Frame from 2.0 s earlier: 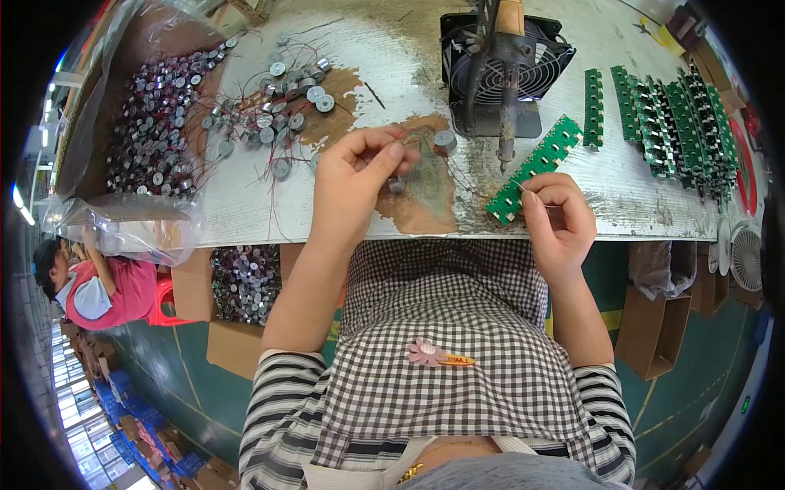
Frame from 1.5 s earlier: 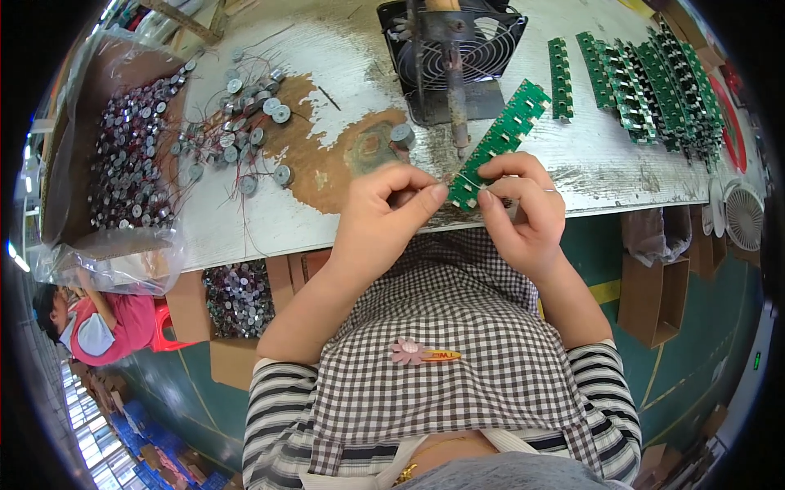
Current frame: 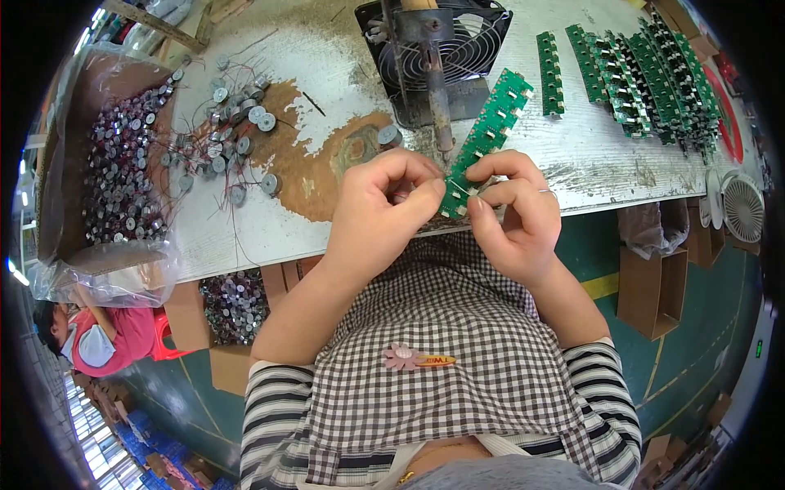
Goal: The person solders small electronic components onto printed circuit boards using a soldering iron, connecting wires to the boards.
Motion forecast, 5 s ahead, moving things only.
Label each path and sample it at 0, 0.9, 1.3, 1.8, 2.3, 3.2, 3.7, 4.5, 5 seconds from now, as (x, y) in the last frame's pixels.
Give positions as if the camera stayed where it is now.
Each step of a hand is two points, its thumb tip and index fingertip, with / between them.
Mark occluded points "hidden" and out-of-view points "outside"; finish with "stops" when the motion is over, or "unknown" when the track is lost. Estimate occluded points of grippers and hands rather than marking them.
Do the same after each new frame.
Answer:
long green circuit board strip: (487, 138) (491, 158) (481, 161) (478, 155) (475, 152) (471, 152) (477, 150) (476, 144) (480, 174)
thin solder wire: (462, 190) hidden hidden hidden hidden (461, 183) (460, 175) (459, 169) hidden
left hand: (438, 187)/(432, 192) (448, 186)/(440, 187) (230, 75)/(219, 71) (249, 56)/(248, 62) (355, 178)/(357, 177) (426, 175)/(422, 178) (434, 174)/(429, 172) (439, 167)/(431, 167) (428, 164)/(414, 156)
right hand: (472, 199)/(487, 200) (495, 180)/(502, 178) (502, 171)/(502, 175) (501, 164)/(498, 168) (486, 177)/(489, 179) (474, 190)/(486, 191) (472, 184)/(482, 185) (470, 177)/(481, 180) (510, 170)/(511, 177)

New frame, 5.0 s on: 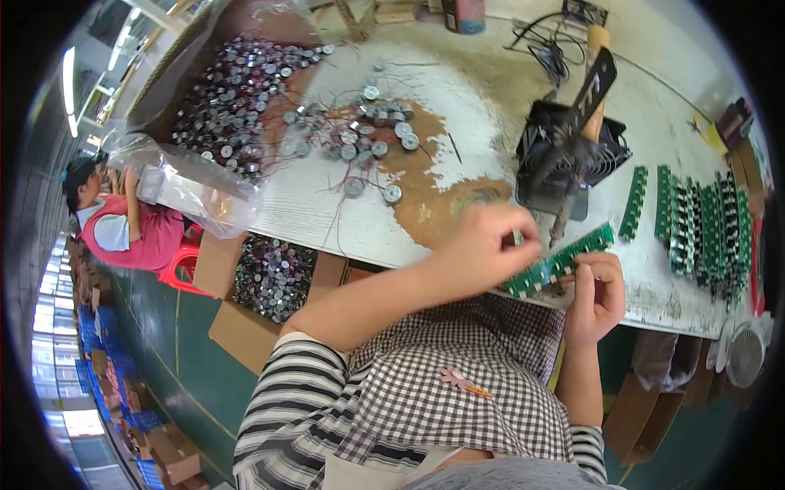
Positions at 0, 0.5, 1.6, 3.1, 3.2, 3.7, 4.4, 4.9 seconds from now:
long green circuit board strip: (559, 262) (549, 260) (544, 256) (550, 256) (547, 258) (543, 266) stops
small round silver motor with wires: hidden hidden hidden hidden hidden hidden (375, 60) (443, 260)
left hand: (531, 240)/(523, 229) (380, 67)/(386, 63) (520, 259)/(516, 257) (533, 251)/(527, 253) (530, 253)/(524, 255) (440, 97)/(429, 81) (358, 39)/(366, 47) (451, 210)/(461, 197)
right hand: (582, 267)/(580, 273) (573, 262)/(572, 270) (551, 273)/(560, 276) (549, 270)/(557, 272) (547, 272)/(556, 273) (579, 260)/(578, 266) (572, 258)/(573, 264) (566, 253)/(569, 258)

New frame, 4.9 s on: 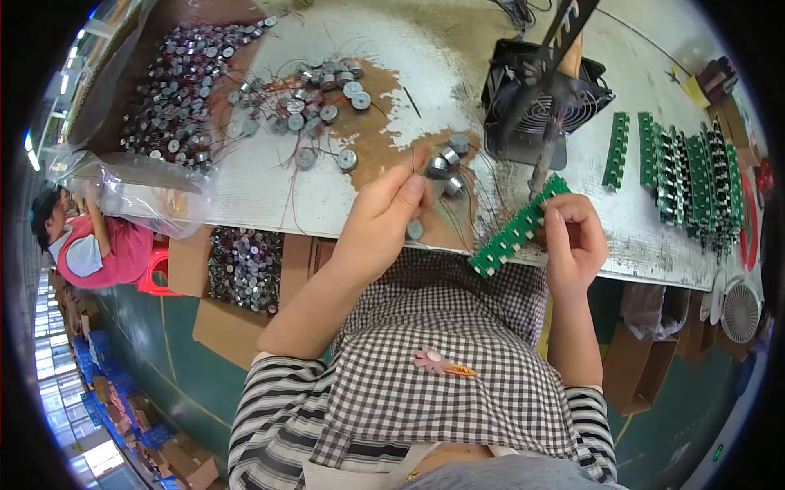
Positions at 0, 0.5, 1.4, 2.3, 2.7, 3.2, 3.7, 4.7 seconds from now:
small round silver motor with wires: (415, 229) (436, 247) hidden hidden hidden hidden hidden hidden
left hand: (417, 174)/(428, 158) (442, 183)/(446, 185) (511, 215)/(503, 214) (510, 213)/(504, 210) (503, 222)/(497, 220) (508, 219)/(499, 217) (416, 83)/(405, 53) (420, 124)/(422, 139)
right hand: (550, 212)/(553, 217) (547, 216)/(551, 221) (533, 230)/(543, 234) (534, 228)/(544, 230) (525, 236)/(535, 237) (526, 231)/(538, 229) (566, 216)/(566, 221) (562, 215)/(564, 224)

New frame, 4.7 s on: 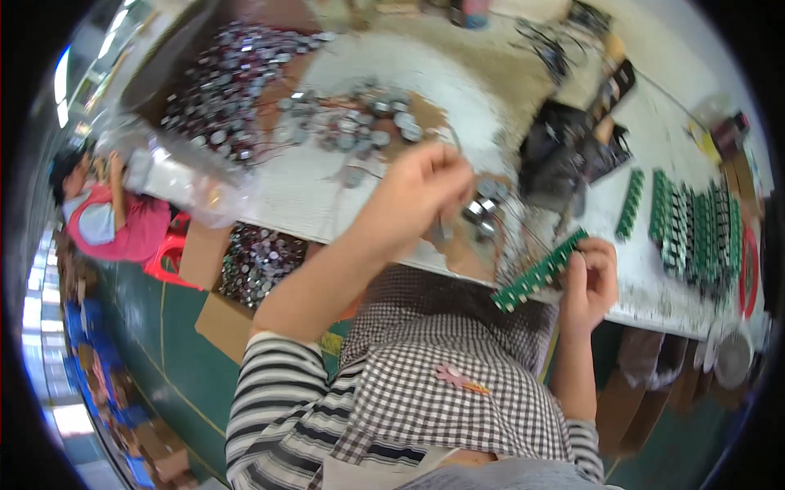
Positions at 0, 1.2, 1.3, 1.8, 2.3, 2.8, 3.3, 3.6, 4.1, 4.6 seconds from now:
long green circuit board strip: (540, 272) (527, 280) (526, 281) (527, 278) (524, 283) (518, 278) (528, 278) (527, 278) (522, 278) (513, 285)
small round silver motor with wires: (442, 230) hidden hidden hidden hidden hidden (485, 239) (485, 239) (485, 239) hidden
left hand: (466, 163)/(465, 176) (531, 252)/(524, 254) (531, 253)/(524, 255) (534, 251)/(528, 250) (529, 257)/(520, 256) (525, 253)/(517, 252) (391, 72)/(375, 64) (386, 70)/(383, 69) (492, 222)/(489, 221) (526, 254)/(521, 248)
right hand: (575, 256)/(577, 264) (547, 272)/(556, 274) (548, 272)/(557, 275) (551, 263)/(558, 265) (545, 270)/(553, 270) (542, 263)/(550, 264) (559, 257)/(564, 261) (560, 257)/(565, 262) (552, 262)/(556, 261) (543, 273)/(551, 272)

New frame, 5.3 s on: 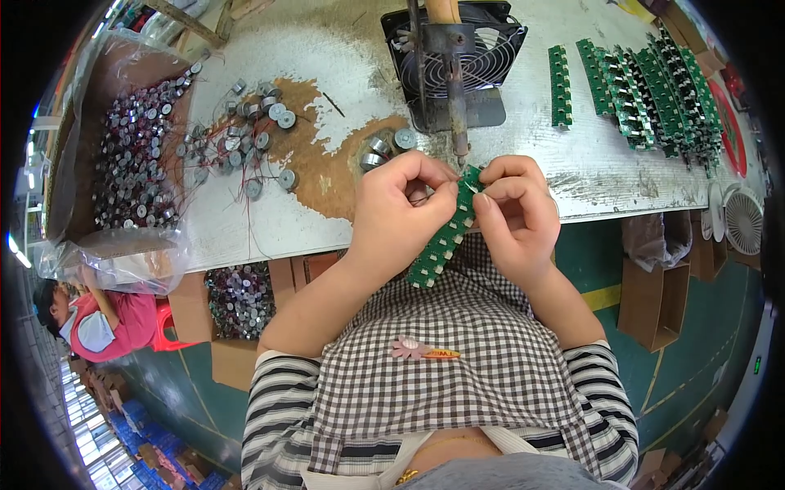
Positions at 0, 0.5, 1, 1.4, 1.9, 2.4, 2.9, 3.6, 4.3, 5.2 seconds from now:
long green circuit board strip: (446, 230) (445, 230) (444, 226) (482, 215) (386, 210) (385, 234) (367, 210) (349, 201) (338, 178) (213, 295)
left hand: (452, 189)/(445, 187) (450, 177)/(445, 179) (450, 173)/(442, 175) (410, 232)/(429, 207) (336, 185)/(356, 182) (359, 190)/(373, 200) (342, 186)/(350, 171) (320, 196)/(334, 178) (326, 190)/(359, 187) (221, 296)/(232, 290)
right hand: (477, 197)/(485, 196) (477, 188)/(484, 184) (473, 190)/(482, 186) (510, 173)/(516, 170) (488, 231)/(482, 204) (387, 209)/(389, 201) (392, 194)/(390, 193) (363, 171)/(367, 163) (362, 178)/(369, 174) (374, 247)/(363, 228)

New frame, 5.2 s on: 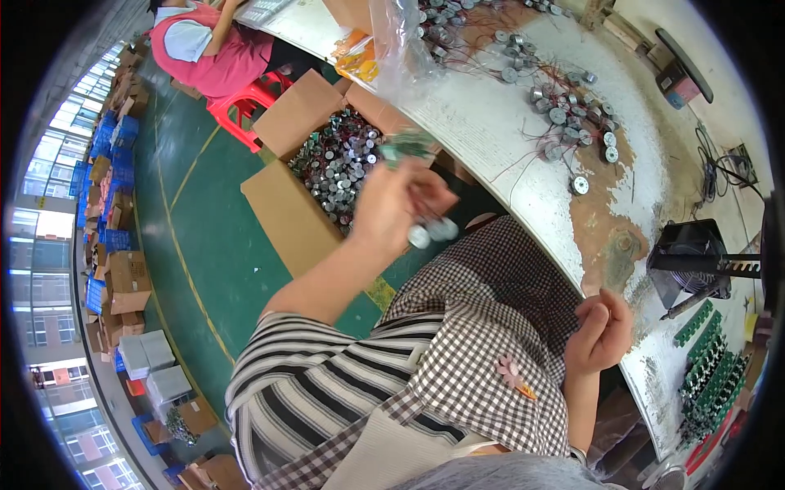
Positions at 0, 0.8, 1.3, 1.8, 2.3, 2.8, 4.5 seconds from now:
long green circuit board strip: (694, 322) (694, 322) (642, 324) (636, 332) (638, 331) (654, 325) (668, 321)
left hand: (413, 160)/(426, 169) (502, 178)/(498, 148) (634, 346)/(627, 344) (625, 340)/(624, 322) (628, 211)/(625, 200) (605, 115)/(600, 110) (640, 320)/(633, 314)
right hand: (605, 305)/(607, 285) (682, 349)/(693, 356) (629, 359)/(638, 362) (620, 355)/(624, 352) (634, 357)/(632, 358) (643, 345)/(644, 349) (643, 342)/(646, 350)

